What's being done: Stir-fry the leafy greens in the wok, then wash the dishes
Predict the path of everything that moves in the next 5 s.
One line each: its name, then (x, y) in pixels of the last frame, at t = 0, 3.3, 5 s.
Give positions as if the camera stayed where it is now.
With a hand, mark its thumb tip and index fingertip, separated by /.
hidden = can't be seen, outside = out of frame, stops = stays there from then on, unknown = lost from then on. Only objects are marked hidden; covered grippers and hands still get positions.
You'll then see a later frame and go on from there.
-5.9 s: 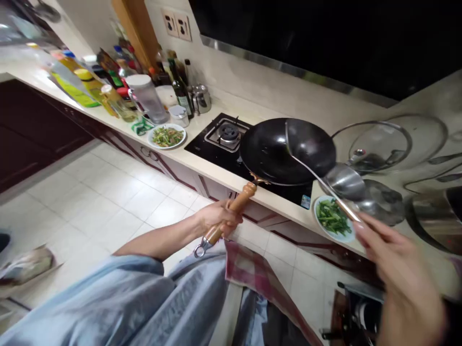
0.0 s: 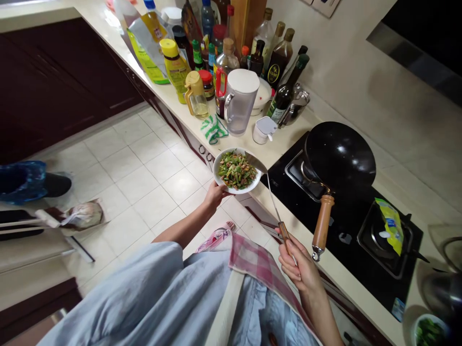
metal spatula with wooden handle: (273, 200) outside (348, 181)
white plate of stir-fried peppers and meat: (237, 171) outside outside
left hand: (228, 188)/(228, 178) outside (225, 165)/(220, 148)
right hand: (286, 240)/(275, 230) outside unknown

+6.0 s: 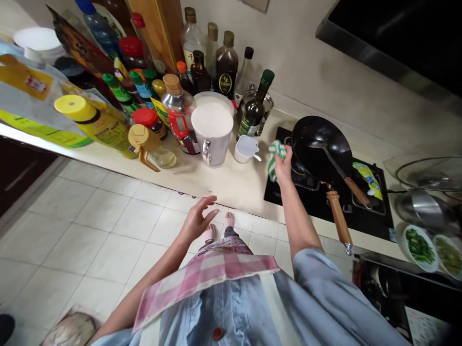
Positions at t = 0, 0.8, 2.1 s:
green and white striped cloth: (275, 158) (258, 177) (238, 189)
left hand: (217, 208)/(217, 198) (216, 199)/(217, 195) (179, 223)/(181, 219)
right hand: (275, 155)/(283, 147) (248, 174)/(258, 166) (234, 199)/(229, 197)

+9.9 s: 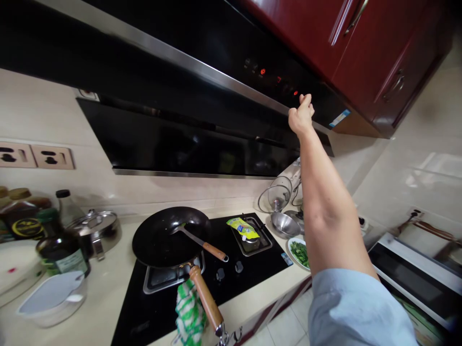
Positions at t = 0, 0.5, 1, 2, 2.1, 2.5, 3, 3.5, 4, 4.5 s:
green and white striped cloth: (189, 312) (189, 312) (189, 312) (175, 330) (158, 322) (137, 299) (147, 238) (111, 329) (167, 308) (189, 276)
right hand: (292, 106)/(293, 93) (284, 106)/(288, 91) (294, 120)/(298, 105) (175, 322)/(167, 314) (156, 339)/(151, 324) (128, 314)/(125, 302) (139, 240)/(144, 234) outside/(91, 345) (160, 329)/(158, 313) unknown

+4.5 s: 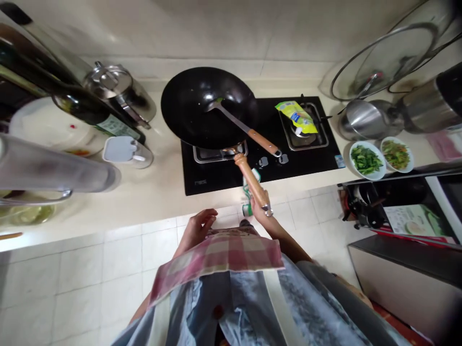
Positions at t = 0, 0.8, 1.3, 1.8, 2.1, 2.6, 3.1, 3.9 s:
green and white striped cloth: (230, 157) (258, 131) (261, 101) (274, 132) (270, 140) (259, 141) (250, 164) (271, 152)
left hand: (217, 218)/(218, 216) (260, 184)/(260, 182) (256, 185)/(257, 183) (248, 172)/(252, 174) (261, 183)/(255, 180) (255, 186)/(249, 187) (248, 186)/(242, 188) (255, 185)/(248, 188)

